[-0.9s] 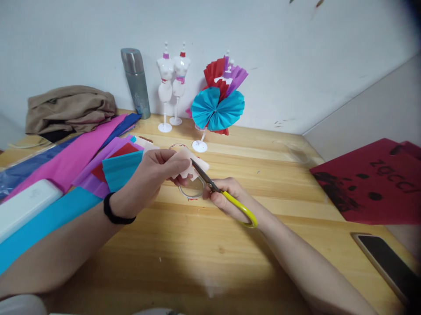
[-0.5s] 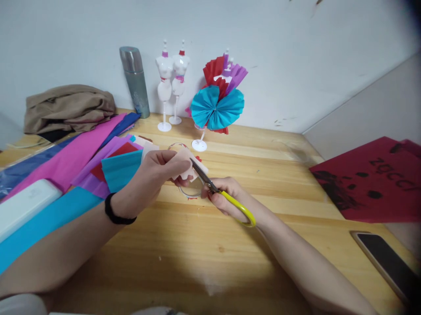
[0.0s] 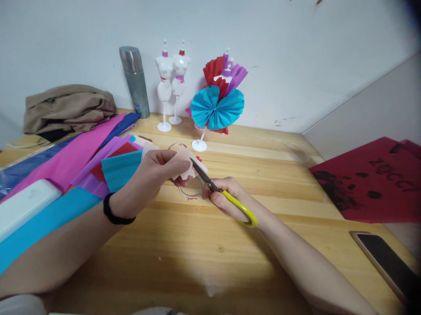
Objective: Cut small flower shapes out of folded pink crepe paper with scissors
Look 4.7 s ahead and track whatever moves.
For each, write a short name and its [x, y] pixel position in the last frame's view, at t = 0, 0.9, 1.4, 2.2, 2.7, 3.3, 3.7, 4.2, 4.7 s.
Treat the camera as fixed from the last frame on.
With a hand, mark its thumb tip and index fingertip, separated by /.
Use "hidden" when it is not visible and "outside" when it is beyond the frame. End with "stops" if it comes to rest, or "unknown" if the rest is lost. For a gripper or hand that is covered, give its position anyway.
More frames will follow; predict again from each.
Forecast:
left hand: [194, 161]/[190, 177] [194, 162]/[186, 177] [192, 165]/[188, 177] [191, 168]/[187, 181] [191, 168]/[186, 180] [188, 168]/[182, 180] [187, 169]/[180, 179] [187, 167]/[184, 175] [190, 161]/[190, 171]
right hand: [208, 195]/[211, 205] [205, 201]/[212, 205] [206, 202]/[211, 204] [205, 201]/[212, 205] [207, 199]/[209, 205] [207, 200]/[211, 206] [206, 201]/[212, 207] [207, 202]/[209, 207] [209, 205]/[216, 208]

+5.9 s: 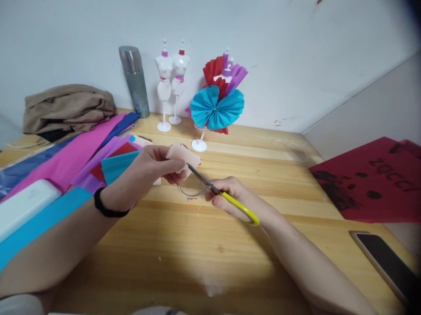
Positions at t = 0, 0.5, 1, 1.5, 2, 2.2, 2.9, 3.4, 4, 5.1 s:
left hand: [190, 164]/[186, 172] [194, 162]/[190, 169] [192, 164]/[190, 171] [193, 165]/[191, 172] [193, 164]/[190, 173] [193, 165]/[191, 172] [197, 168]/[185, 178] [194, 171]/[186, 181] [194, 171]/[188, 180] [195, 166]/[192, 174]

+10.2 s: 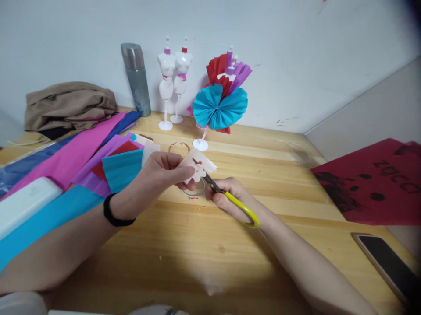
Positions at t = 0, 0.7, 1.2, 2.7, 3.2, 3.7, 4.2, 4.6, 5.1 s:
left hand: [203, 172]/[198, 179] [200, 168]/[197, 176] [202, 172]/[196, 179] [197, 165]/[192, 172] [198, 163]/[193, 172] [198, 169]/[196, 175] stops

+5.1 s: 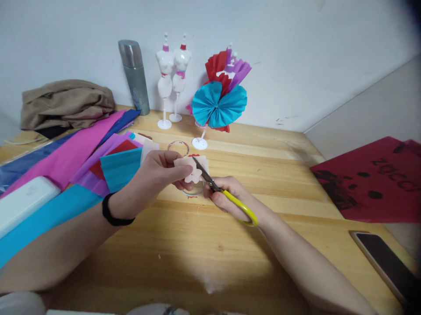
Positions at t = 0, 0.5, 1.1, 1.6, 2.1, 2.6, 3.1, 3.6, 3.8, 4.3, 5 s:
left hand: [199, 169]/[195, 175] [199, 168]/[195, 175] [198, 167]/[194, 175] [199, 167]/[193, 174] [200, 171]/[195, 175] [199, 169]/[195, 174] [200, 167]/[193, 175] [201, 166]/[192, 175] [202, 167]/[191, 176] [197, 160]/[188, 175] [195, 160]/[186, 173]

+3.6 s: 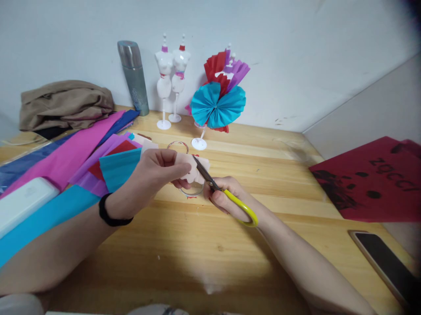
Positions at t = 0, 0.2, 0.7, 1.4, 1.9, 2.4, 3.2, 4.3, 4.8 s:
small pale pink crepe paper piece: [193, 168] [193, 168] [191, 167] [189, 166] [188, 165] [188, 166] [187, 160] stops
left hand: [200, 166]/[191, 176] [201, 167]/[190, 176] [196, 160]/[187, 175] [193, 160]/[185, 173] [191, 163]/[184, 172] [192, 161]/[182, 172] [188, 147]/[188, 168] [192, 161]/[187, 173] [190, 162]/[187, 176]
right hand: [212, 194]/[214, 205] [210, 194]/[215, 204] [208, 197]/[216, 204] [207, 200]/[217, 206] [206, 202]/[216, 207] [208, 203]/[217, 208] [206, 198]/[218, 204] [208, 206]/[217, 205] [203, 203]/[217, 205]

